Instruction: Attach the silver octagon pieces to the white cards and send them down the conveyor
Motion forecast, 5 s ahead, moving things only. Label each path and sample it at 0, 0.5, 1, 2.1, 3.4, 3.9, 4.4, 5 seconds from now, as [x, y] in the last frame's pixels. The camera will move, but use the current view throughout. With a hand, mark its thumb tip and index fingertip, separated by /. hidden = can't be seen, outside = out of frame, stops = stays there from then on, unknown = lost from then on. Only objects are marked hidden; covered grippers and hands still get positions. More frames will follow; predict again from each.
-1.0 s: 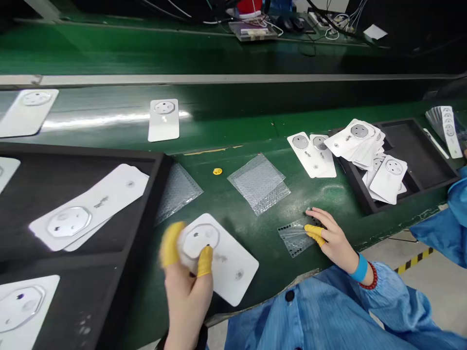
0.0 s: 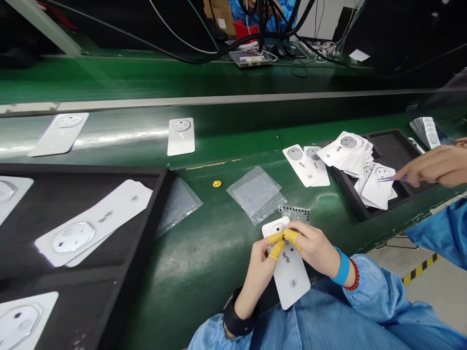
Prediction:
white card with silver octagon: [286, 262] [280, 267] [268, 280] [284, 270] [292, 282] [309, 253] [383, 186] [380, 183]
clear sheet with black dot stickers: [294, 224] [290, 230] [294, 214] [294, 214] [294, 214] [294, 214] [294, 214] [285, 226]
left hand: [286, 243]/[285, 245] [280, 234]/[277, 251] [270, 262]/[246, 235] [285, 279]/[296, 271] [295, 249]/[288, 233] [294, 233]/[284, 219] [262, 237]/[256, 230] [282, 235]/[275, 230]
right hand: [290, 238]/[282, 241] [287, 250]/[284, 254] [299, 235]/[298, 237] [290, 255]/[299, 245] [293, 240]/[295, 232] [311, 229]/[316, 218] [400, 168]/[408, 170] [298, 237]/[290, 234]

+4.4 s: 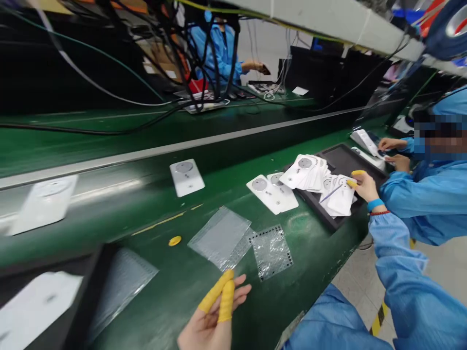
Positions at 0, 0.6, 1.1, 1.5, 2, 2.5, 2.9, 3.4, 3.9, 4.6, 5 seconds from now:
white card with silver octagon: [187, 177] [187, 177] [187, 177] [187, 177] [187, 177] [226, 204] [264, 231] [258, 248] [264, 256] [263, 264] [251, 276]
clear sheet with black dot stickers: [271, 252] [260, 265] [262, 261] [267, 266] [264, 270] [250, 261] stops
left hand: [233, 289]/[229, 281] [258, 276]/[252, 271] [263, 278]/[250, 268] [257, 281]/[247, 273] [215, 187]/[207, 183] unknown
right hand: [350, 176]/[357, 175] [277, 271]/[267, 271] [266, 282]/[261, 292] [265, 295]/[258, 303] [263, 267]/[266, 268] [271, 238]/[272, 239] [272, 233]/[269, 231] [269, 248]/[274, 244] [269, 256]/[284, 227] [273, 252]/[282, 226] [264, 267]/[270, 235]

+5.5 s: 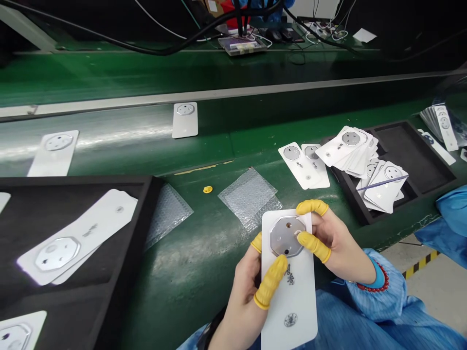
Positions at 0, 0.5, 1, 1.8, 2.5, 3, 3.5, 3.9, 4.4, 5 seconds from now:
white card with silver octagon: [288, 277] [284, 274] [287, 279] [288, 278] [274, 264] [248, 260] [286, 265] [287, 265] [255, 255] [283, 270]
clear sheet with black dot stickers: [275, 232] [275, 232] [275, 232] hidden hidden [297, 249] [307, 245] [296, 237] [293, 222] [294, 217]
left hand: [291, 257]/[289, 237] [286, 257]/[283, 240] [297, 257]/[287, 245] [294, 259]/[289, 247] [268, 242]/[257, 228] [251, 240]/[254, 238] [293, 246]/[293, 250] [289, 244]/[289, 247] [254, 247]/[235, 222] [279, 273]/[285, 257]
right hand: [299, 236]/[298, 218] [296, 245]/[295, 225] [294, 252]/[291, 232] [295, 246]/[292, 226] [291, 234]/[290, 203] [310, 236]/[300, 232] [310, 229]/[294, 226] [295, 247]/[286, 252] [301, 227]/[294, 228] [288, 253]/[282, 258]

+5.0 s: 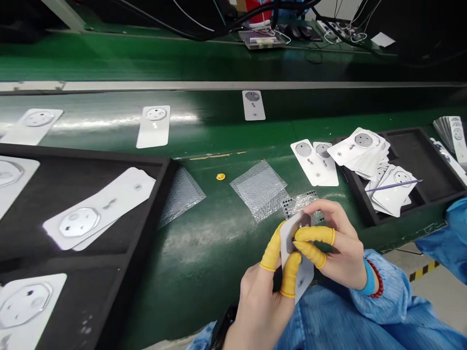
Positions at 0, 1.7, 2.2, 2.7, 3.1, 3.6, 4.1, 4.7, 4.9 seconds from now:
white card with silver octagon: [296, 255] [403, 196] [395, 189] stops
white card with silver octagon: [253, 105] [253, 105] [268, 108] [267, 159] [265, 216] [283, 227] [282, 229] [286, 248] [291, 250]
clear sheet with black dot stickers: [301, 208] [301, 208] [301, 208] [304, 210] [313, 247] [304, 245] [303, 242] [316, 237] [316, 237]
right hand: [302, 240]/[298, 243] [428, 183]/[438, 180] [378, 221]/[390, 213] [317, 217]/[315, 210] [318, 233]/[310, 207] [299, 231]/[292, 230] [286, 242]/[281, 246] [303, 234]/[300, 234] [302, 234]/[299, 235]

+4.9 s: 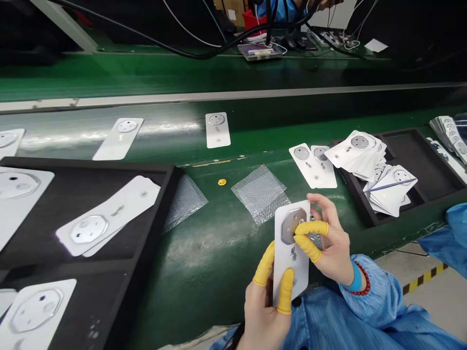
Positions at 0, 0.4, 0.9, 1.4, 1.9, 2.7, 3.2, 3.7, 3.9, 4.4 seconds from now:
white card with silver octagon: [292, 253] [295, 255] [242, 251] [290, 253] [296, 253] [262, 248] [294, 250] [300, 249] [305, 260] [304, 270]
clear sheet with black dot stickers: [314, 236] [314, 236] [314, 236] [326, 248] [309, 229] [303, 218] [301, 210] stops
left hand: [289, 271]/[276, 244] [286, 277]/[273, 255] [243, 241]/[231, 221] [297, 234]/[299, 246] [295, 241]/[296, 243] [262, 243]/[257, 229] [292, 260]/[277, 227] [295, 273]/[293, 246] [302, 275]/[292, 241] [298, 255]/[302, 251]
right hand: [300, 235]/[297, 235] [303, 239]/[314, 216] [307, 225]/[308, 208] [317, 234]/[303, 209] [302, 237]/[299, 238] [304, 224]/[303, 227] [294, 238]/[294, 239] [297, 243]/[314, 222] [302, 245]/[316, 221] [302, 240]/[308, 226]

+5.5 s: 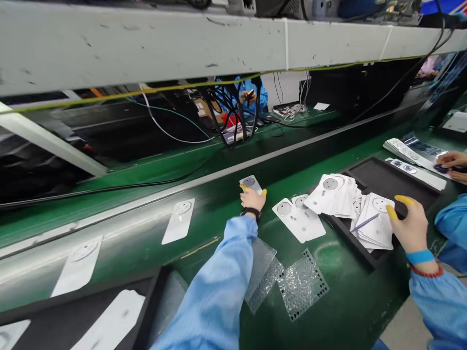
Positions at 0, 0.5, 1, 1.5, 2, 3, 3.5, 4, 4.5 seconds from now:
white card with silver octagon: [252, 187] [260, 216] [282, 300] [266, 333] [261, 338] outside outside outside outside
clear sheet with black dot stickers: [302, 284] [305, 273] [314, 326] [301, 344] outside [271, 301] [271, 301] [271, 301] hidden
right hand: [390, 207]/[396, 201] [322, 272]/[318, 269] [314, 305]/[305, 291] [298, 299]/[288, 299] [291, 317]/[292, 323] [291, 320]/[286, 322] [291, 327]/[297, 321] [292, 330]/[309, 289] [287, 337]/[302, 294]

